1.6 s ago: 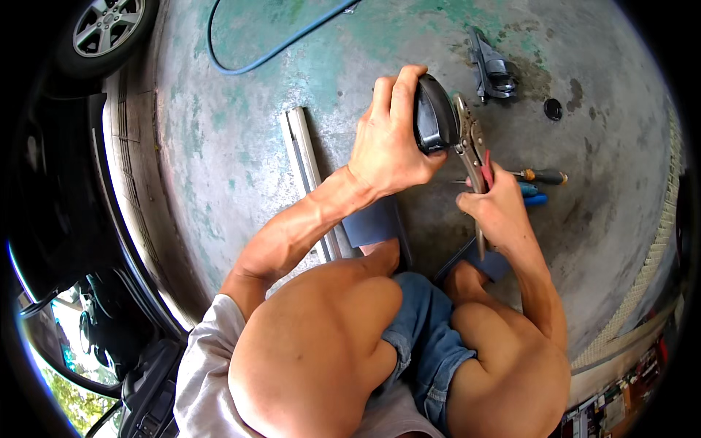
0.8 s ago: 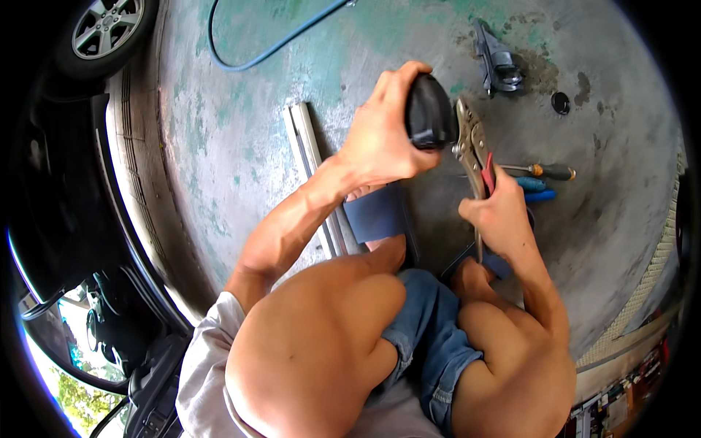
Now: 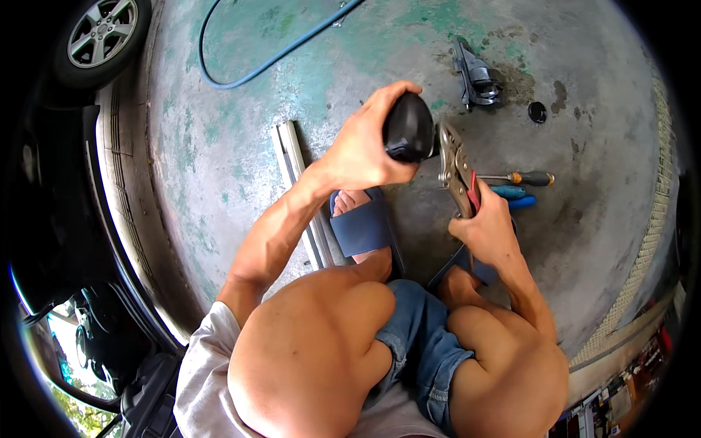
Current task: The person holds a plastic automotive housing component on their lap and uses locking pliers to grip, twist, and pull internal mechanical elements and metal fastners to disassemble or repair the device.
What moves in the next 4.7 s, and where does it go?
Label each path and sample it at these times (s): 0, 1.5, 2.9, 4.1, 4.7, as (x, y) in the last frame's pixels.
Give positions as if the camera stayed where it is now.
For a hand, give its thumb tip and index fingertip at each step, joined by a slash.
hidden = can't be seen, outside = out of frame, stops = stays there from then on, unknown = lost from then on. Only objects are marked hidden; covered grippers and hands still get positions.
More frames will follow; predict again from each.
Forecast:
black plastic housing with rounded cap: (409, 127) (363, 121) (373, 113) (404, 137) (405, 141)
locking pliers with red and black grip: (460, 177) (407, 143) (439, 157) (454, 171) (458, 174)
left hand: (409, 166)/(415, 92) (386, 96)/(363, 97) (370, 76)/(392, 80) (430, 174)/(389, 96) (431, 190)/(392, 101)
right hand: (456, 220)/(463, 195) (396, 173)/(397, 179) (443, 199)/(444, 165) (454, 208)/(462, 196) (458, 212)/(464, 196)

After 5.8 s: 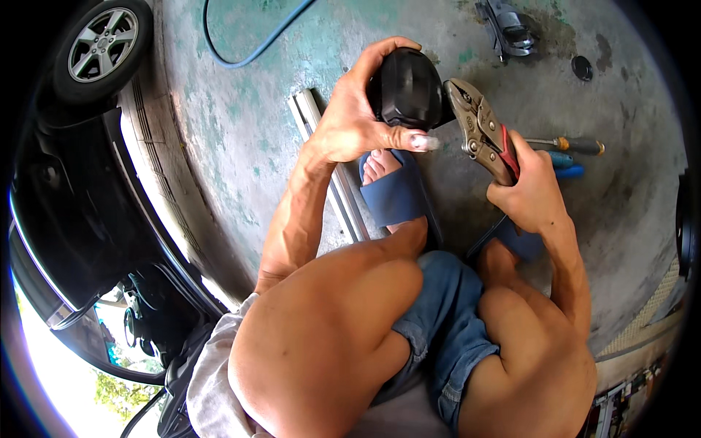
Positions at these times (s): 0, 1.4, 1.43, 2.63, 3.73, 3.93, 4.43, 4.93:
black plastic housing with rounded cap: (409, 90) (405, 87) (407, 83) (412, 36) (403, 34) (416, 27) (395, 36) (386, 44)
locking pliers with red and black grip: (487, 138) (490, 132) (493, 130) (476, 84) (455, 86) (467, 83) (458, 82) (453, 79)
left hand: (435, 152)/(413, 49) (429, 147)/(404, 43) (432, 145)/(406, 40) (438, 75)/(389, 11) (425, 104)/(463, 113) (435, 102)/(468, 119) (450, 108)/(468, 140) (439, 115)/(452, 150)
right hand: (499, 180)/(504, 155) (504, 172)/(510, 147) (504, 171)/(511, 147) (489, 121)/(478, 132) (445, 129)/(458, 127) (452, 126)/(462, 122) (457, 135)/(463, 130) (467, 120)/(475, 112)

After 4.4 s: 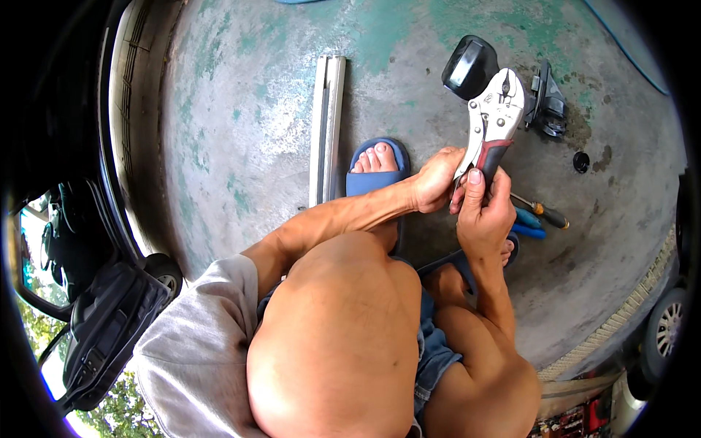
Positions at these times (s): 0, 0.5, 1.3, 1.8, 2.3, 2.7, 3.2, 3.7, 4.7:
black plastic housing with rounded cap: (470, 67) (456, 68) (464, 67) (474, 84) (508, 114) (500, 115) (483, 108) (481, 93) (476, 118)
locking pliers with red and black grip: (492, 129) (488, 124) (501, 137) (496, 126) (546, 231) (559, 257) (591, 272) (586, 210) (508, 200)
left hand: (469, 144)/(472, 177) (457, 145)/(455, 178) (439, 100)/(412, 28) (475, 113)/(494, 66) (493, 133)/(521, 77) (495, 130)/(507, 94) (488, 137)/(498, 85) (477, 127)/(490, 69) (462, 156)/(503, 73)
right hand: (475, 171)/(477, 168) (486, 162)/(490, 158) (501, 171)/(508, 164) (498, 160)/(505, 154) (533, 248)/(543, 227) (532, 287)/(560, 242) (559, 325)/(619, 241) (553, 281)/(566, 164) (511, 246)/(539, 176)

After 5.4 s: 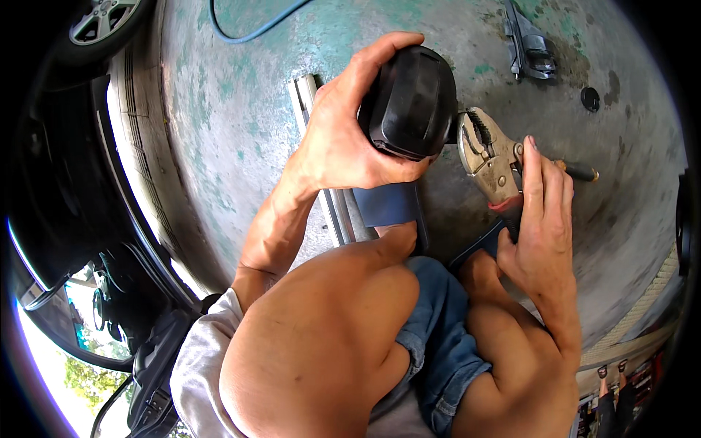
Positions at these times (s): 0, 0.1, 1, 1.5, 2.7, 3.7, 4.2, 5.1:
black plastic housing with rounded cap: (410, 103) (410, 103) (411, 97) (421, 96) (443, 94) (446, 104) (433, 102) (430, 81)
locking pliers with red and black grip: (498, 177) (496, 179) (488, 168) (512, 154) (557, 132) (554, 146) (597, 154) (515, 166)
left hand: (417, 147)/(413, 38) (417, 149)/(411, 40) (424, 141)/(409, 38) (428, 102)/(433, 59) (421, 27)/(457, 48) (449, 51)/(471, 46) (455, 64)/(458, 59) (458, 111)/(452, 59)
right hand: (523, 223)/(529, 138) (523, 224)/(530, 140) (510, 225)/(515, 137) (518, 224)/(513, 136) (544, 211)/(555, 110) (549, 228)/(554, 124) (573, 224)/(566, 121) (526, 220)/(529, 128)

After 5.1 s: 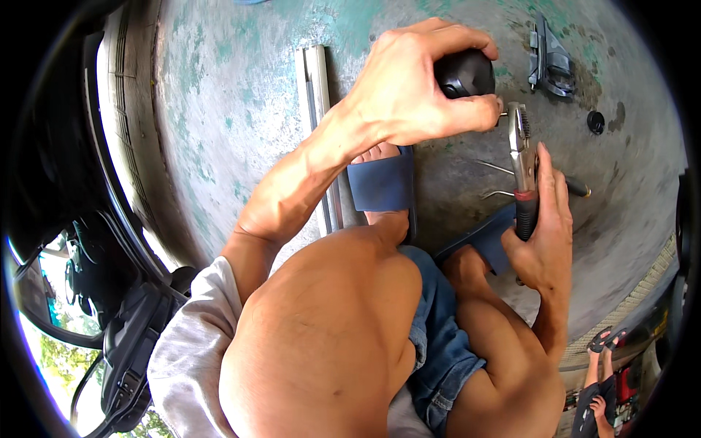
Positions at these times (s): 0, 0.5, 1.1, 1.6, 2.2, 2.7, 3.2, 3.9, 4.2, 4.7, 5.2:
black plastic housing with rounded cap: (464, 76) (468, 83) (466, 82) (470, 98) (467, 96) (451, 78) (437, 62) (422, 66) (422, 66) (419, 59) (406, 83)
locking pliers with red and black grip: (524, 173) (516, 173) (511, 167) (504, 159) (503, 154) (489, 138) (463, 108) (461, 117) (467, 113) (470, 125) (462, 135)
left hand: (488, 111)/(488, 59) (483, 110)/(489, 61) (480, 101)/(492, 56) (485, 112)/(492, 64) (480, 103)/(491, 60) (467, 81)/(464, 57) (452, 55)/(443, 42) (475, 99)/(483, 117) (486, 108)/(491, 112) (488, 114)/(491, 108) (478, 116)/(483, 115)
right hand: (525, 226)/(545, 140) (522, 223)/(544, 143) (518, 221)/(539, 142) (508, 221)/(535, 140) (500, 212)/(532, 144) (497, 184)/(513, 140) (473, 151)/(484, 131) (465, 161)/(498, 103) (465, 160)/(510, 102) (468, 193)/(513, 139) (468, 200)/(495, 150)

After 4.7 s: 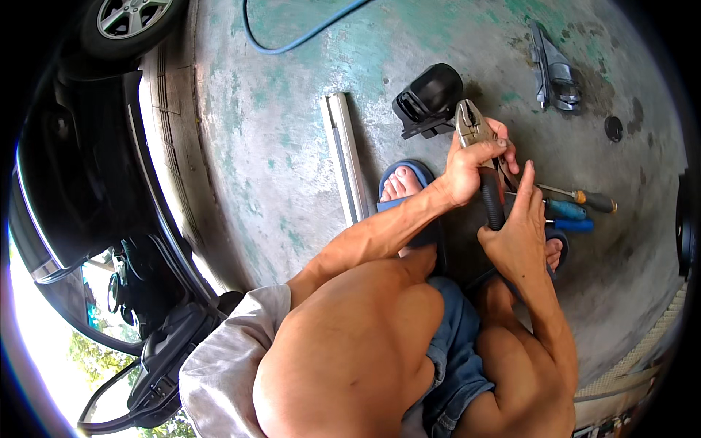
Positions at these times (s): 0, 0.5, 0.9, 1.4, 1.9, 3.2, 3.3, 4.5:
black plastic housing with rounded cap: (428, 99) (421, 123) (438, 117) (446, 115) (442, 115) (443, 137) stops
locking pliers with red and black grip: (485, 157) (480, 167) (488, 165) (487, 173) (486, 174) (476, 191) stops
left hand: (500, 143)/(503, 137) (491, 146)/(498, 145) (444, 141)/(426, 110) (459, 109)/(442, 97) (453, 107)/(440, 97) (457, 142)/(448, 115) (457, 142)/(448, 115) (455, 140)/(450, 108)
right hand: (491, 223)/(530, 164) (492, 230)/(515, 178) (497, 231)/(514, 182) (507, 233)/(512, 186) (507, 239)/(512, 190) (492, 254)/(508, 205) (493, 254)/(509, 204) (494, 242)/(503, 206)

